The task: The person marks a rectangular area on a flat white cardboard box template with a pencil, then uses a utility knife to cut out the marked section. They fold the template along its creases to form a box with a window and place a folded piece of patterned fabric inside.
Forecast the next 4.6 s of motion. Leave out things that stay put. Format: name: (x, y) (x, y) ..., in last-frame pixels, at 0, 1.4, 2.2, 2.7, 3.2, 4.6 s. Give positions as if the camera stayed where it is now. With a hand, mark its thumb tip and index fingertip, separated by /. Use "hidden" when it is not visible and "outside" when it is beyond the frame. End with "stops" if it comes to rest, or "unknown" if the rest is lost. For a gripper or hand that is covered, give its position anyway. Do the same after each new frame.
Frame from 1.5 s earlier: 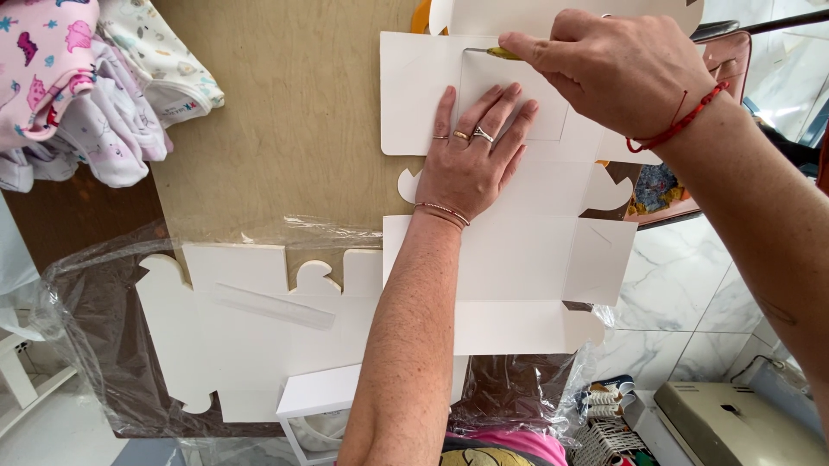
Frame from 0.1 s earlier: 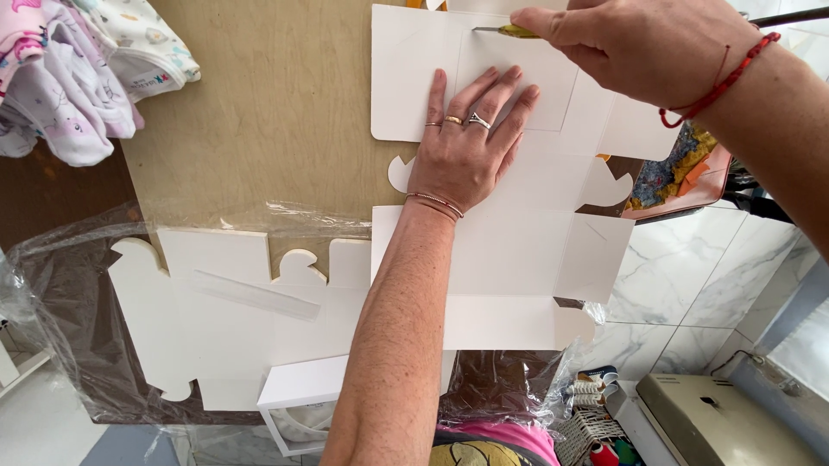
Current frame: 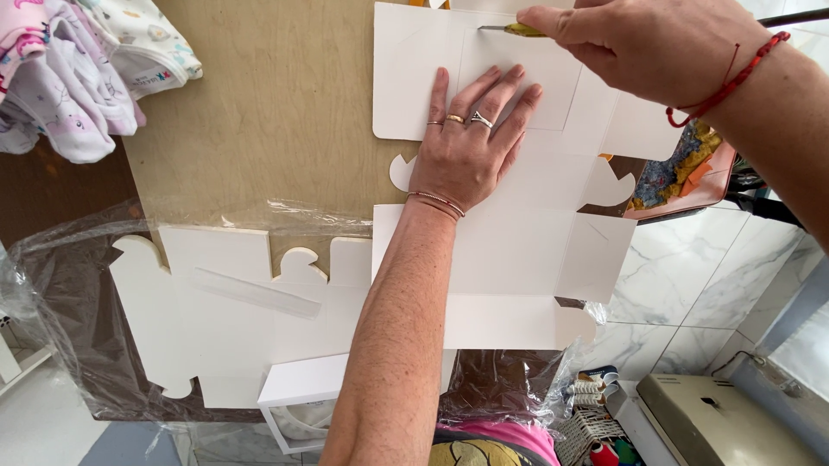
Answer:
yellow utility knife: (523, 30) (581, 36) (619, 44) (629, 44) (639, 49) (482, 72)
left hand: (519, 116)/(538, 86) (524, 116)/(542, 90) (516, 119)/(542, 89) (516, 116)/(541, 89) (520, 119)/(544, 89) (440, 83)/(453, 27)
right hand: (569, 35)/(566, 43) (621, 38)/(606, 44) (654, 45)/(650, 57) (674, 47)/(636, 37) (675, 53)/(650, 47) (484, 110)/(506, 45)

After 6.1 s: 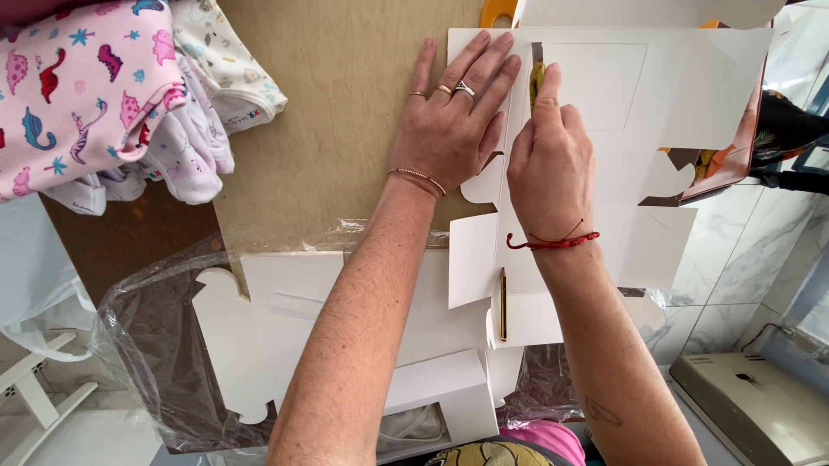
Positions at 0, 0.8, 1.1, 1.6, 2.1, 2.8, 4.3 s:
yellow utility knife: (536, 88) (530, 107) (526, 129) (524, 153) (527, 168) (567, 155) (569, 146)
left hand: (503, 104)/(516, 56) (498, 100)/(513, 57) (498, 98)/(511, 58) (497, 102)/(511, 60) (498, 105)/(515, 61) (497, 139)/(508, 75) (493, 138)/(500, 76)
right hand: (538, 125)/(554, 67) (538, 146)/(548, 90) (535, 169)/(544, 114) (533, 193)/(539, 140) (535, 206)/(538, 153) (603, 159)/(564, 140) (608, 144)/(561, 136)

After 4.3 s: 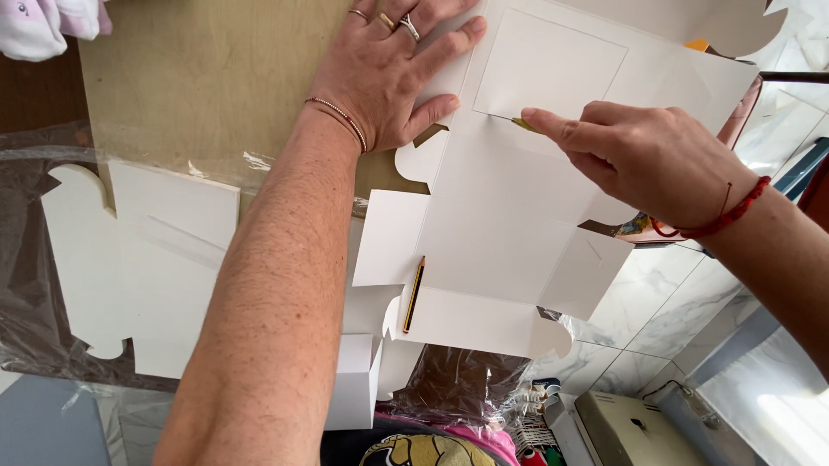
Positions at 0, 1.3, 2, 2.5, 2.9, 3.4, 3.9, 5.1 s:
white cardboard box template: (516, 168) (516, 168) (516, 168) (516, 168) (516, 168) (523, 167) (560, 183) (604, 185)
yellow utility knife: (528, 124) (583, 140) (612, 149) (624, 157) (695, 251) (437, 321) (468, 329) (468, 329)
left hand: (455, 100)/(477, 21) (448, 102)/(475, 27) (452, 100)/(474, 27) (474, 98)/(485, 30) (477, 97)/(508, 17) outside (484, 56)/(499, 34) outside
right hand: (573, 141)/(526, 117) (631, 158)/(587, 132) (665, 171)/(619, 145) (675, 181)/(629, 148) (678, 254)/(666, 240) (430, 332)/(443, 300) (629, 135)/(685, 100) (574, 148)/(718, 91)

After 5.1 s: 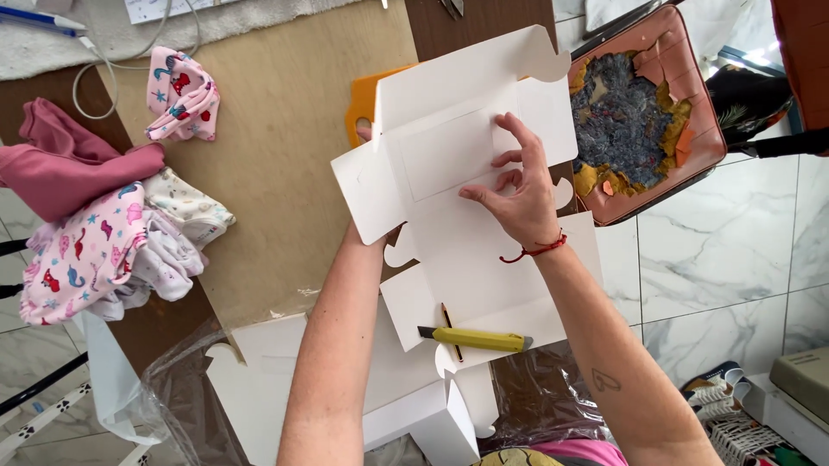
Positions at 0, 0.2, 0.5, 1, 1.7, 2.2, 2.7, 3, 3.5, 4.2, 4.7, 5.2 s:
white cardboard box template: (469, 207) (469, 211) (469, 212) (465, 215) (457, 234) (461, 234) (468, 241) (464, 206) stops
yellow utility knife: (478, 339) (478, 339) (478, 339) (478, 339) (478, 339) (477, 326) (535, 171) (515, 150) (496, 160) (478, 150) stops
left hand: (305, 99)/(418, 68) (319, 95)/(427, 69) (333, 98)/(423, 84) (335, 83)/(424, 82) (442, 174)/(439, 182) (433, 224)/(403, 164) (433, 192)/(420, 171) (422, 134)/(416, 124) (447, 152)/(417, 122) (457, 135)/(413, 107) stops
right hand: (458, 189)/(514, 112) (460, 189)/(516, 114) (482, 174)/(513, 125) (480, 121)/(484, 123) (480, 284)/(485, 278) (501, 352)/(488, 336) (546, 204)/(537, 196) (523, 184)/(521, 154) (502, 178)/(494, 144) (488, 173)/(481, 126) (488, 174)/(489, 127) (483, 173)/(482, 125)

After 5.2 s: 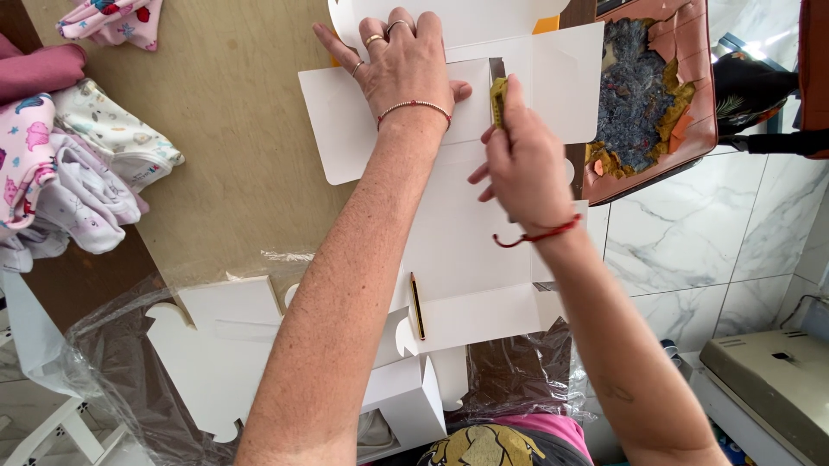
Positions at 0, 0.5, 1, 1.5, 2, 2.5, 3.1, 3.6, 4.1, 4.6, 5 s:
yellow utility knife: (499, 106) (526, 60) (510, 62) (509, 63) (505, 61) (503, 62) (506, 61) (551, 53) (536, 42) (536, 89) (500, 169)
small white cardboard rectangle: (462, 106) (462, 106) (462, 106) (462, 106) (462, 106) (462, 106) (462, 106) (462, 106) (462, 106) (447, 112) (447, 113)
left hand: (466, 91)/(422, 43) (458, 95)/(418, 43) (455, 98)/(420, 34) (452, 98)/(414, 13) (453, 100)/(411, 12) (452, 97)/(416, 35) (453, 95)/(417, 42) (449, 92)/(419, 49) (468, 80)/(448, 66) (463, 80)/(442, 85) (460, 86)/(446, 76)
right hand: (500, 135)/(506, 76) (555, 54)/(521, 42) (549, 53)/(513, 49) (548, 54)/(507, 53) (540, 48)/(508, 50) (545, 48)/(505, 53) (546, 48)/(506, 49) (570, 61)/(538, 37) (522, 56)/(524, 68) (523, 105)/(524, 97) (505, 195)/(496, 148)

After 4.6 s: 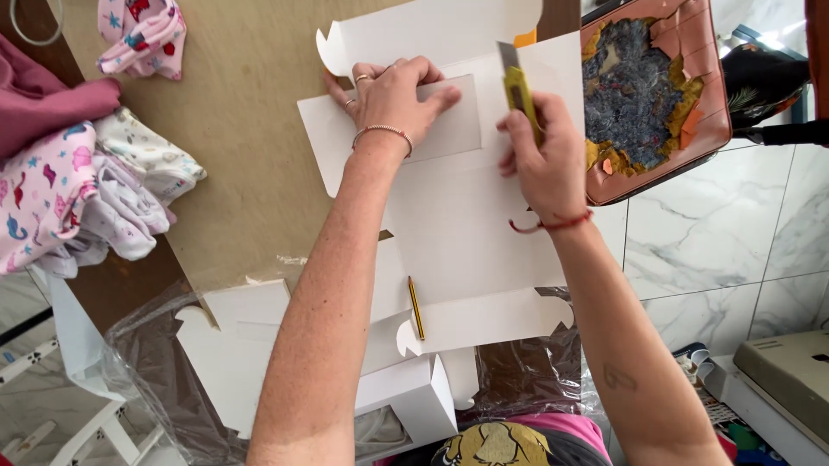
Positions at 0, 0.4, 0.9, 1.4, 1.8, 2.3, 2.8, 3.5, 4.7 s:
white cardboard box template: (456, 184) (457, 183) (456, 181) (449, 185) (439, 186) (437, 185) (437, 185) (437, 185) (441, 169)
yellow utility knife: (521, 98) (495, 174) (491, 170) (514, 173) (467, 121) (473, 112) (483, 123) (551, 214) (530, 396)
yellow and black pencil: (416, 308) (416, 308) (416, 308) (416, 308) (416, 308) (416, 308) (416, 308) (416, 308) (546, 377)
small white cardboard rectangle: (448, 122) (448, 123) (451, 119) (439, 120) (411, 120) (419, 120) (425, 128) (400, 208) (400, 208)
left hand: (458, 92)/(439, 97) (457, 98)/(445, 89) (455, 98)/(445, 91) (436, 84)/(446, 87) (346, 134)/(343, 101) (338, 138)/(345, 97) (341, 137)/(346, 99) (344, 135)/(350, 100) (342, 151)/(327, 143)
right hand: (513, 113)/(515, 105) (503, 198)/(492, 154) (500, 196)/(492, 156) (510, 175)/(510, 175) (442, 121)/(475, 144) (451, 111)/(475, 135) (458, 119)/(480, 139) (528, 204)/(541, 215) (530, 317)/(545, 309)

